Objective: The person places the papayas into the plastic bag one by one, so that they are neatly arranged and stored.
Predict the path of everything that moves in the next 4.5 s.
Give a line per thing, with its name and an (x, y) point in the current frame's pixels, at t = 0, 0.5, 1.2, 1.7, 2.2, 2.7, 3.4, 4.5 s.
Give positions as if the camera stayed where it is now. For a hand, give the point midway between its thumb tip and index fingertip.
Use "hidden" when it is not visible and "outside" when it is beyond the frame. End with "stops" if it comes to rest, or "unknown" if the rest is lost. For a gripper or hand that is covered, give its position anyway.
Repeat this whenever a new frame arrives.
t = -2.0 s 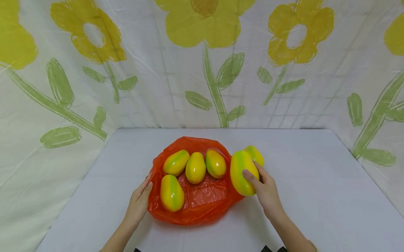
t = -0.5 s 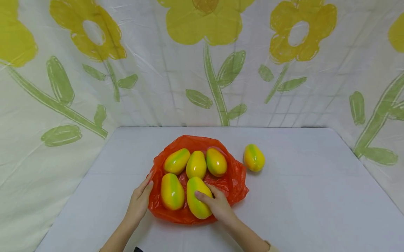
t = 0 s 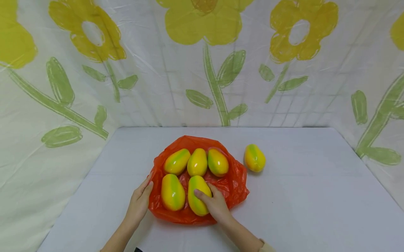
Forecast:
right hand: (199, 185) (195, 183) (201, 180) (207, 179) (224, 165) (250, 150) (257, 148) (252, 150)

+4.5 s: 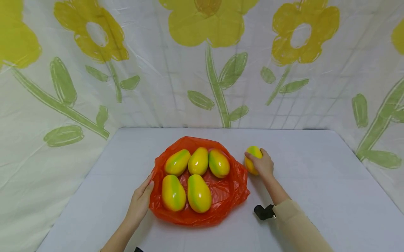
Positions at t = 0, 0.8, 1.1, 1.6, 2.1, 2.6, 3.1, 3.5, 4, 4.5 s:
yellow-green papaya: (254, 160) (255, 159) (255, 158) (245, 162) (225, 183) (226, 193) (225, 193) (223, 192) (220, 191) (220, 190)
right hand: (253, 152) (254, 150) (255, 148) (244, 151) (220, 171) (218, 182) (218, 181) (215, 180) stops

